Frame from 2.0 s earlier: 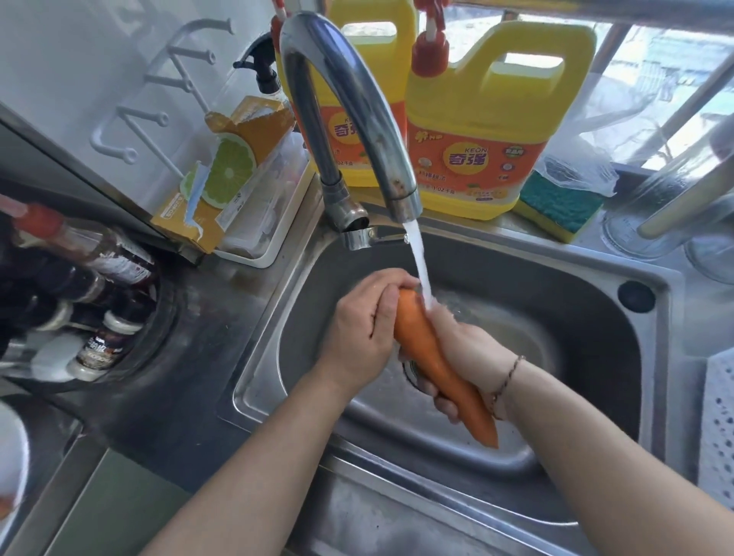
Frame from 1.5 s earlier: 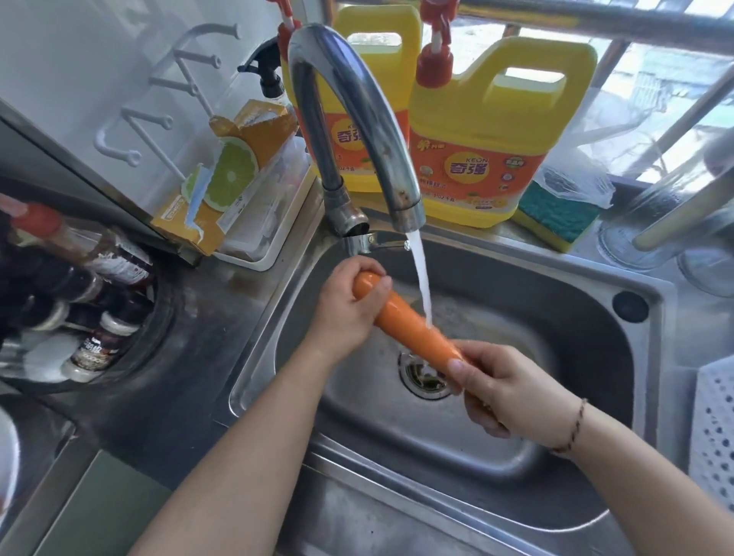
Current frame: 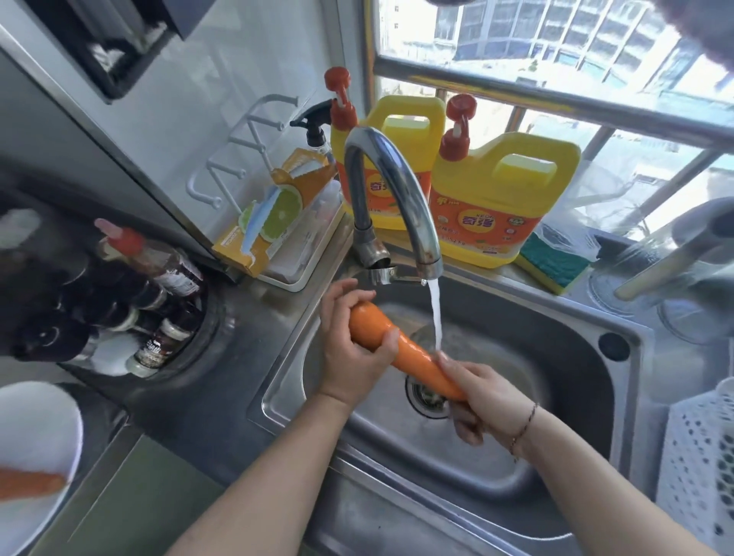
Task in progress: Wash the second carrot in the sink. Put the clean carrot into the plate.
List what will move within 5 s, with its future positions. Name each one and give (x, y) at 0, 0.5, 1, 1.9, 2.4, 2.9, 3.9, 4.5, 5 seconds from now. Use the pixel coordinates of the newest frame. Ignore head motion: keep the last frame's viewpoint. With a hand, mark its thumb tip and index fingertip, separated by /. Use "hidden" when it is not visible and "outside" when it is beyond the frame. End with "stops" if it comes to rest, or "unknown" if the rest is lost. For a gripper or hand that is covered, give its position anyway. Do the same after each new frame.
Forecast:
smooth orange carrot: (407, 354) (456, 353) (466, 349) (418, 385) (34, 434) (21, 439) (34, 446) stops
dark-spotted carrot with green stem: hidden hidden hidden outside outside outside outside outside (304, 407)
left hand: (391, 329)/(371, 294) (398, 295)/(422, 303) (434, 343)/(403, 302) (356, 362)/(353, 344) outside outside outside outside (266, 377)/(272, 380)
right hand: (433, 353)/(431, 391) (491, 385)/(494, 358) (508, 377)/(501, 356) (428, 414)/(435, 403) (48, 473)/(59, 457) (13, 463)/(23, 440) outside outside (330, 467)/(335, 448)

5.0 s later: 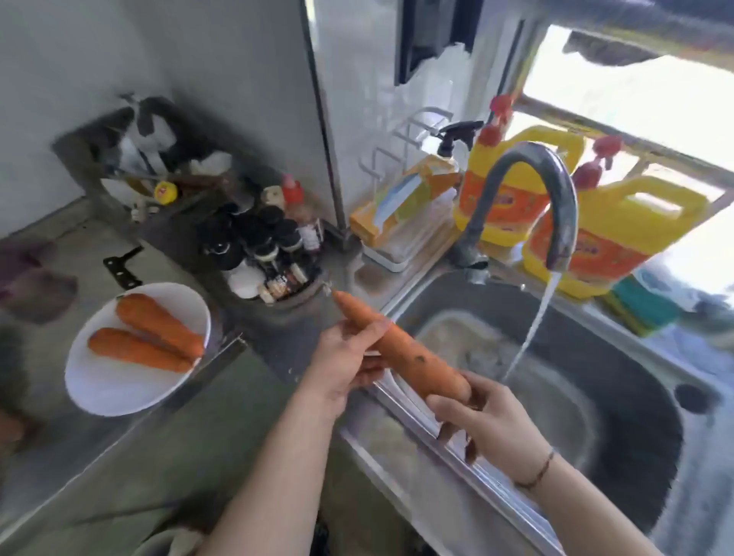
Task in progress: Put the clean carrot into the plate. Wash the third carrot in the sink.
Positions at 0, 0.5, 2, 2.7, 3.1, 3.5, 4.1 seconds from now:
dark-spotted carrot with green stem: (408, 355) (504, 342) (512, 369) (528, 384) (525, 376) (526, 381) (516, 381)
left hand: (388, 321)/(389, 326) (509, 331)/(483, 327) (534, 349)/(507, 333) (523, 331)/(521, 347) (518, 327)/(530, 340) (521, 342)/(520, 340) (507, 327)/(515, 340)
right hand: (429, 405)/(432, 393) (519, 378)/(528, 374) (514, 374)/(513, 360) (514, 389)/(538, 392) (512, 377)/(541, 387) (512, 384)/(538, 394) (502, 393)/(533, 385)

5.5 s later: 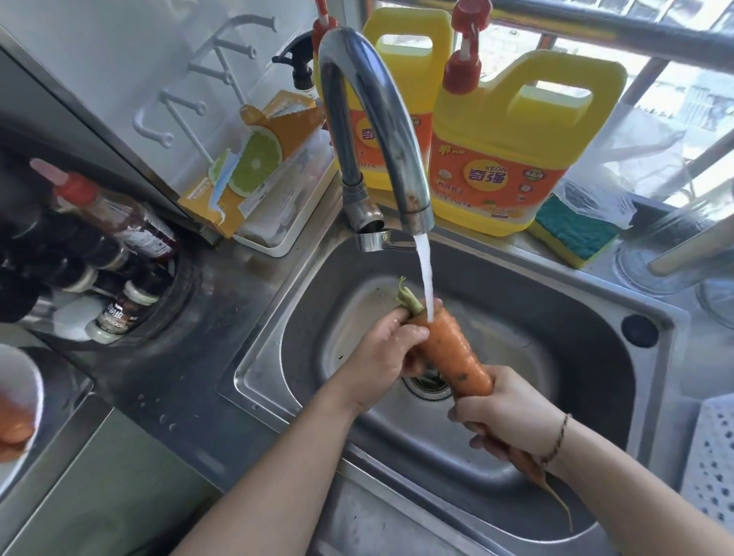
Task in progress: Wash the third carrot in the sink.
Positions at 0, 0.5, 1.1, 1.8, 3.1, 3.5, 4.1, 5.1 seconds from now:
dark-spotted carrot with green stem: (464, 373) (465, 370) (460, 341) (460, 351) (466, 353) (468, 356) (461, 363) (459, 360)
left hand: (429, 333)/(445, 310) (434, 332)/(441, 318) (434, 315)/(422, 307) (419, 327)/(419, 309) (410, 322)/(424, 308) (411, 331)/(426, 313) (424, 326)/(426, 318) (440, 338)/(430, 312)
right hand: (450, 417)/(456, 402) (450, 417)/(461, 405) (470, 369)/(466, 345) (469, 388)/(469, 359) (468, 391)/(476, 340) (474, 379)/(484, 328) (464, 401)/(471, 383) (456, 401)/(457, 379)

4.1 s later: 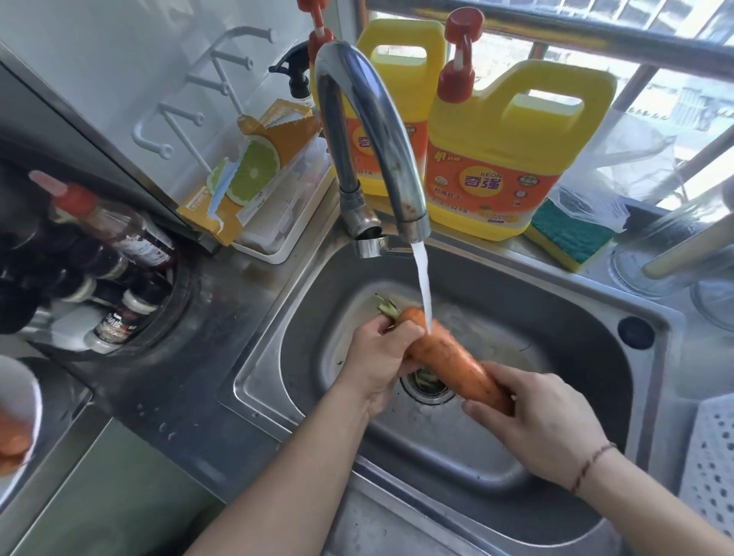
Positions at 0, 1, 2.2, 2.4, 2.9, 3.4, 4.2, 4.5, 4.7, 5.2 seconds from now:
dark-spotted carrot with green stem: (460, 368) (457, 364) (449, 362) (449, 361) (451, 359) (444, 367) (451, 371) (450, 366) (459, 366) (464, 370)
left hand: (423, 331)/(425, 323) (438, 343)/(429, 317) (424, 339)/(422, 314) (434, 346)/(423, 310) (436, 340)/(417, 307) (421, 335)/(409, 310) (452, 354)/(418, 311) (422, 309)/(424, 308) (408, 314)/(424, 322) (413, 338)/(421, 324)
right hand: (463, 406)/(470, 388) (455, 406)/(456, 384) (448, 398)/(448, 383) (447, 396)/(452, 375) (444, 388)/(454, 362) (436, 397)/(446, 371) (443, 397)/(446, 370) (444, 401)/(447, 378) (458, 409)/(463, 380) (467, 414)/(468, 385)

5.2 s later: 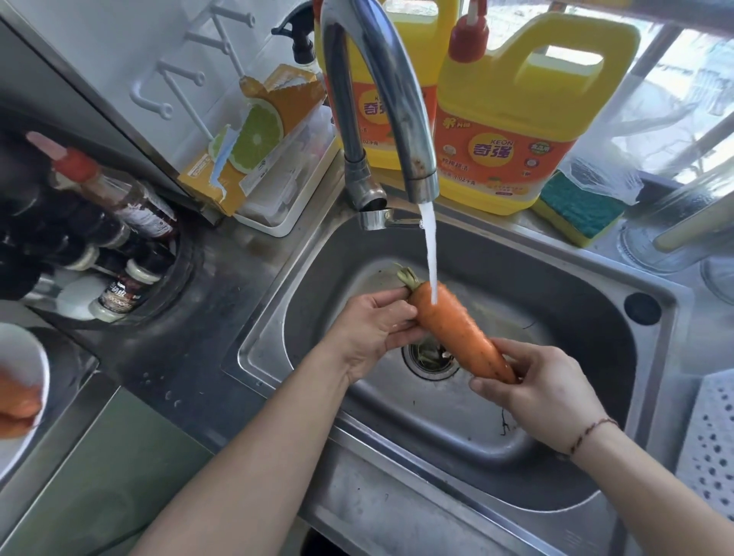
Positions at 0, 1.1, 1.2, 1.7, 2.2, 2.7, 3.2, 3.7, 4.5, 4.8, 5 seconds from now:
dark-spotted carrot with green stem: (468, 342) (452, 346) (452, 338) (453, 331) (447, 331) (447, 341) (451, 351) stops
left hand: (417, 310)/(425, 297) (415, 293)/(421, 285) (429, 294)/(425, 283) (440, 299)/(429, 278) (438, 314)/(421, 265) (422, 283)/(418, 279) (428, 277)/(417, 277) (424, 271)/(409, 275) (425, 268)/(409, 273) (428, 273)/(414, 278) (427, 276)/(412, 279)
right hand: (470, 385)/(472, 356) (449, 366)/(457, 368) (444, 365)/(460, 361) (438, 350)/(457, 350) (424, 352)/(455, 345) (431, 369)/(453, 354) (428, 309)/(427, 319) (439, 317)/(427, 317) (430, 306)/(425, 316) (427, 301)/(425, 321) (442, 323)/(428, 321)

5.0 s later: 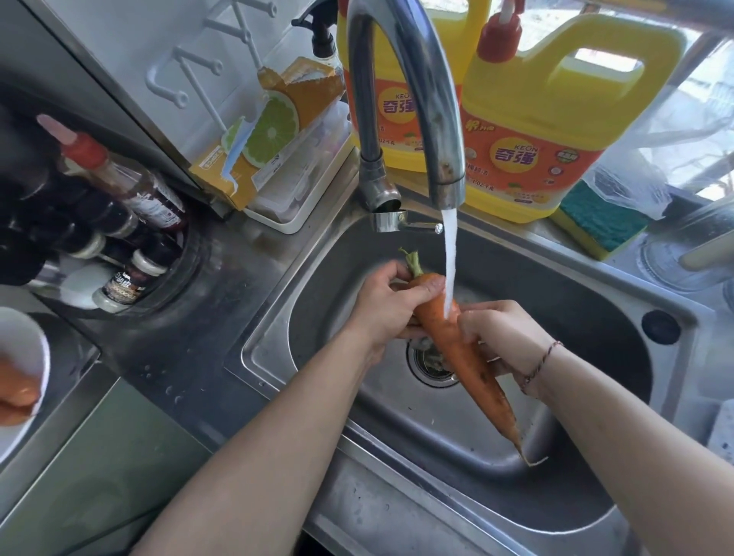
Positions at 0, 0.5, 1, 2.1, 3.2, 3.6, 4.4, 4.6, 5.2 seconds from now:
dark-spotted carrot with green stem: (463, 355) (464, 352) (464, 349) (466, 344) (464, 343) (455, 338) (461, 344) (468, 350) (463, 338)
left hand: (440, 283)/(423, 284) (437, 279)/(422, 281) (435, 281)/(420, 283) (430, 280)/(415, 283) (425, 283)/(415, 280) (418, 279)/(411, 276) (410, 278)/(411, 266) (426, 290)/(425, 274) (408, 278)/(420, 252)
right hand: (453, 332)/(438, 329) (444, 312)/(438, 327) (445, 312)/(434, 324) (424, 302)/(426, 316) (442, 326)/(440, 296) (436, 312)/(431, 297) (445, 322)/(440, 300) (455, 292)/(459, 319) (452, 321)/(439, 299)

